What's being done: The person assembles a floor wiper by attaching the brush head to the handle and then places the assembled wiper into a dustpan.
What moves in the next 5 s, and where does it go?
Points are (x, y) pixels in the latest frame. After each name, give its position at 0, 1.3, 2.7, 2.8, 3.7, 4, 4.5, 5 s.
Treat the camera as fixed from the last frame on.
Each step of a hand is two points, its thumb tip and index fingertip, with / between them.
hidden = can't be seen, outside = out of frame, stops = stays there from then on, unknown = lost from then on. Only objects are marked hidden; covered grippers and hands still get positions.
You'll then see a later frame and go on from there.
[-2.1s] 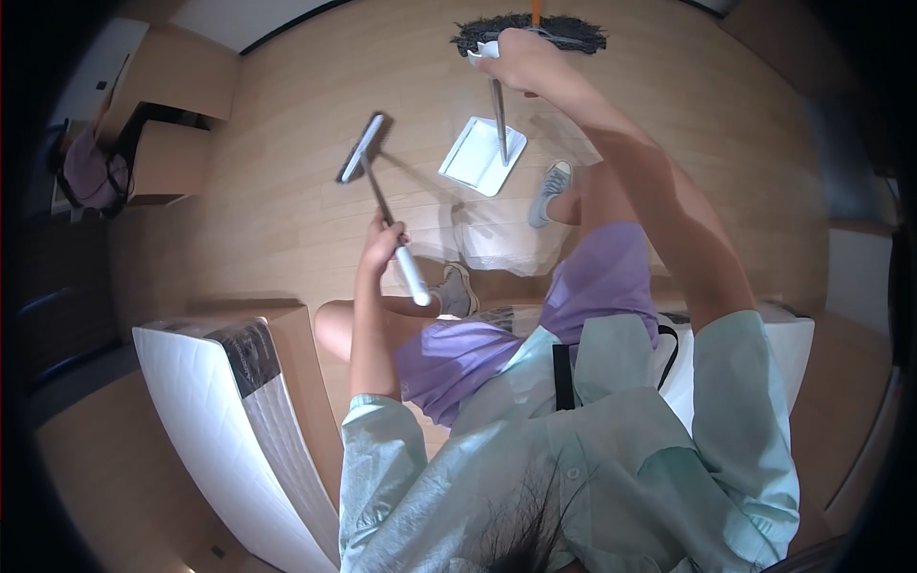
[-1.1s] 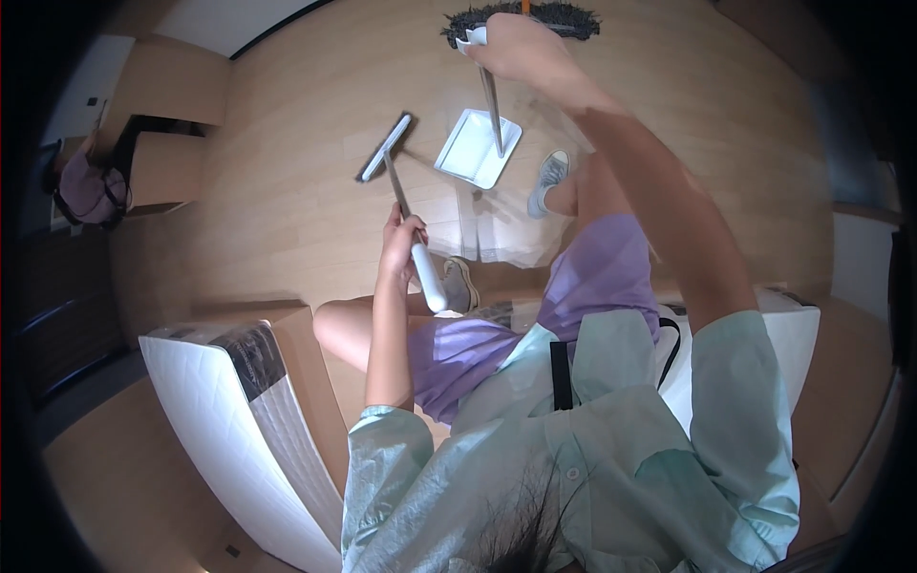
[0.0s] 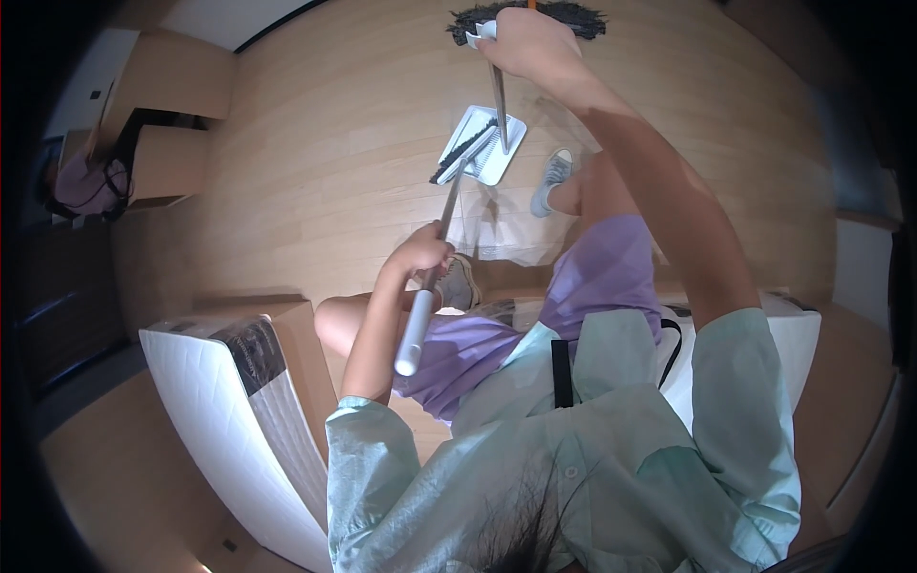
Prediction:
white broom with metal handle: (447, 215) (415, 218) (376, 249) (361, 246) (428, 230) (415, 242) (335, 252) (353, 244)
white long-handled dustpan: (486, 146) (488, 144) (491, 144) (491, 144) (486, 147) (499, 146) (496, 146) (504, 152)
left hand: (449, 255)/(444, 241) (416, 241)/(414, 222) (364, 293)/(366, 270) (354, 283)/(354, 266) (426, 250)/(432, 234) (396, 275)/(409, 253) (321, 280)/(324, 278) (357, 252)/(361, 257)

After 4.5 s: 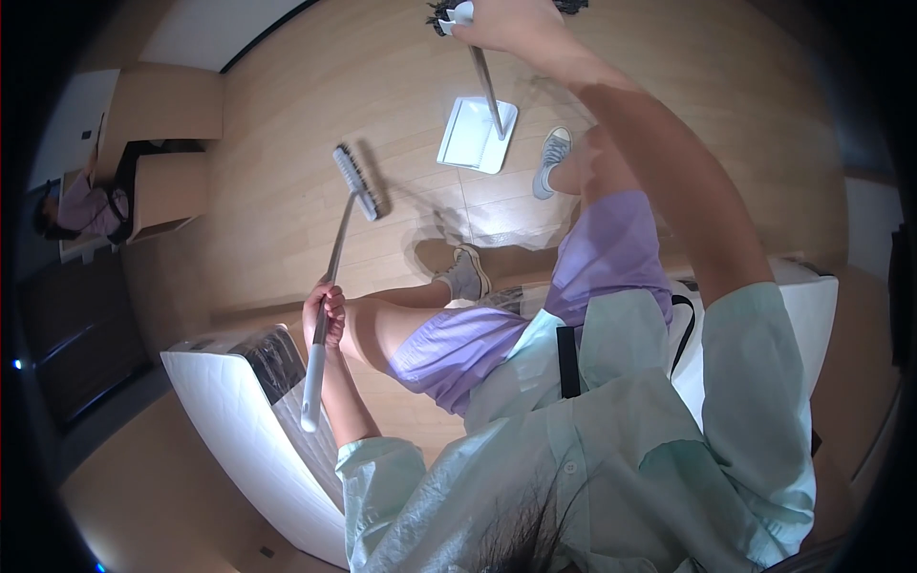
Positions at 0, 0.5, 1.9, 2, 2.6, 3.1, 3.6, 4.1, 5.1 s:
white broom with metal handle: (337, 255) (357, 244) (368, 253) (370, 252) (402, 225) (350, 237) (442, 207) (371, 225) (403, 234)
left hand: (326, 284)/(328, 282) (362, 252)/(366, 256) (377, 259)/(379, 264) (388, 258)/(391, 261) (380, 250)/(379, 251) (366, 240)/(367, 243) (437, 226)/(445, 214) (371, 258)/(375, 233) (374, 281)/(388, 253)
right hand: (464, 22)/(487, 20) (497, 32)/(516, 17) (477, 33)/(503, 19) (476, 33)/(503, 19) (485, 33)/(515, 18) (476, 32)/(506, 20) stops

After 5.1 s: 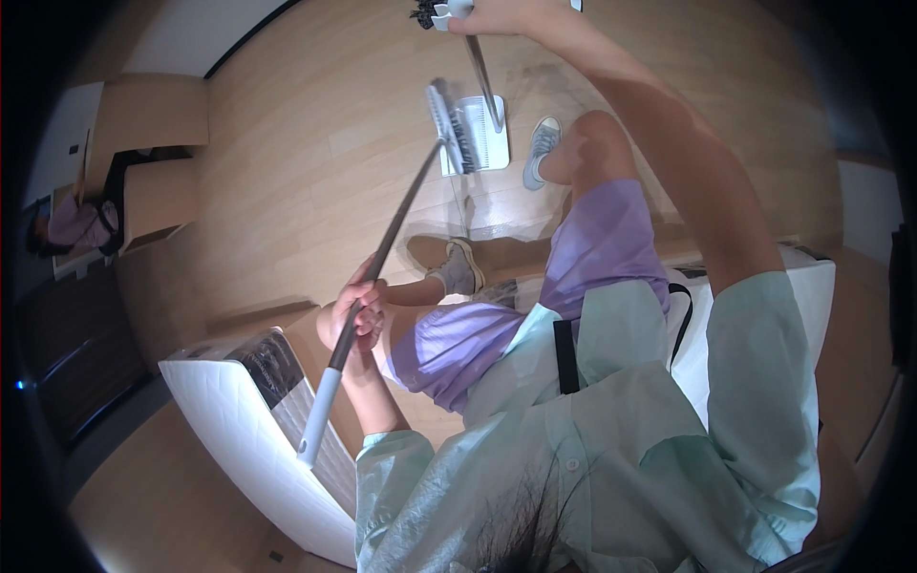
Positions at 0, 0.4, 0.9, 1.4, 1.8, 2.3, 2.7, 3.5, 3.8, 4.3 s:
white broom with metal handle: (393, 232) (355, 234) (434, 218) (355, 236) (406, 241) (414, 227) (357, 225) (418, 212) (361, 218) (430, 220)
left hand: (365, 282)/(378, 252) (364, 251)/(364, 250) (432, 244)/(436, 225) (346, 268)/(353, 247) (414, 235)/(414, 234) (402, 251)/(412, 228) (372, 233)/(372, 234) (404, 243)/(412, 218) (363, 243)/(366, 227) (450, 226)/(449, 225)

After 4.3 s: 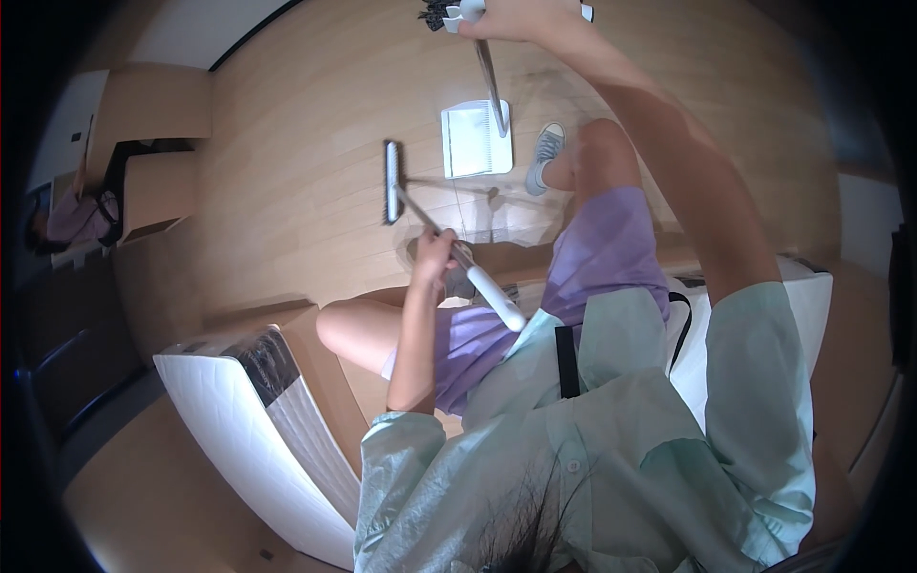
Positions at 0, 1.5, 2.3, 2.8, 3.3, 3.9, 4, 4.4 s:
white broom with metal handle: (431, 225) (408, 201) (382, 218) (423, 208) (366, 197) (409, 210) (400, 207) (365, 212)
left hand: (450, 231)/(449, 230) (396, 218)/(397, 208) (395, 228)/(394, 228) (418, 230)/(422, 208) (380, 213)/(379, 208) (399, 222)/(405, 210) (381, 227)/(386, 222) (382, 223)/(380, 223)

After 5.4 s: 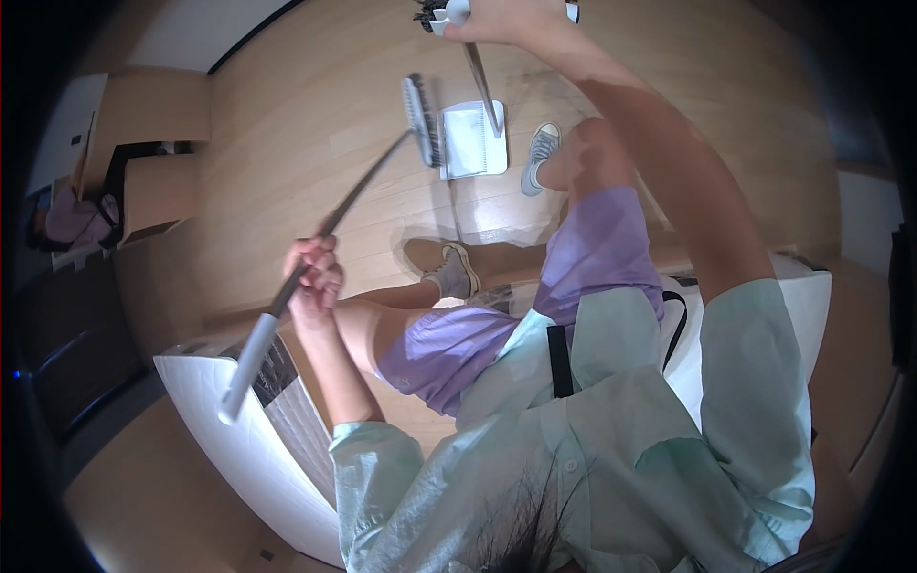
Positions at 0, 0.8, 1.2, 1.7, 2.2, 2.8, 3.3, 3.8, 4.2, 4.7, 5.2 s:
white broom with metal handle: (340, 212) (402, 199) (341, 196) (334, 218) (402, 172) (303, 205) (286, 222) (369, 161) (328, 179) (358, 176) (345, 166)
white long-handled dustpan: (473, 139) (464, 140) (475, 140) (456, 145) (464, 143) (472, 136) (460, 136) (452, 140) (468, 139) (475, 137) (481, 136)
left hand: (312, 237)/(313, 244) (410, 194)/(411, 202) (303, 211)/(298, 226) (347, 204)/(348, 212) (392, 184)/(398, 171) (284, 218)/(289, 187) (264, 197)/(265, 216) (359, 134)/(370, 151) (259, 196)/(271, 219) (344, 150)/(354, 164) (280, 171)/(286, 202)

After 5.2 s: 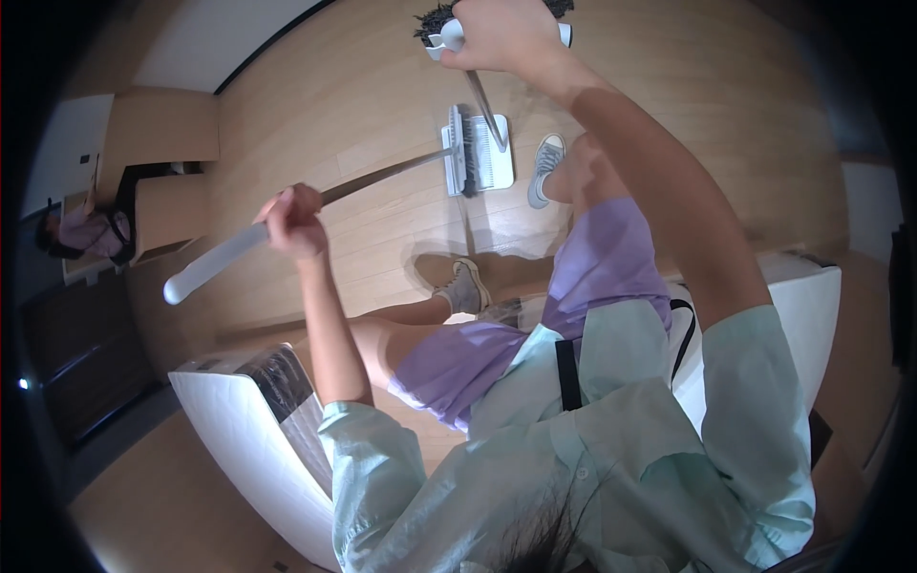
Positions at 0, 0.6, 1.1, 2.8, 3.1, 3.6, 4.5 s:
white broom with metal handle: (351, 186) (330, 210) (370, 196) (391, 185) (421, 187) (332, 256) (375, 147)
white long-handled dustpan: (483, 153) (470, 158) (474, 158) (493, 143) (490, 147) (447, 186) (419, 271)
left hand: (287, 192)/(295, 222) (319, 186)/(324, 188) (322, 194)/(338, 214) (401, 181)/(401, 200) (402, 182)/(410, 200) (304, 247)/(317, 274) (365, 119)/(357, 118)
right hand: (453, 49)/(483, 36) (448, 54)/(477, 40) (451, 49)/(484, 36) (449, 54)/(474, 38) (453, 58)/(473, 40) (447, 79)/(479, 86) (386, 239)/(387, 252)

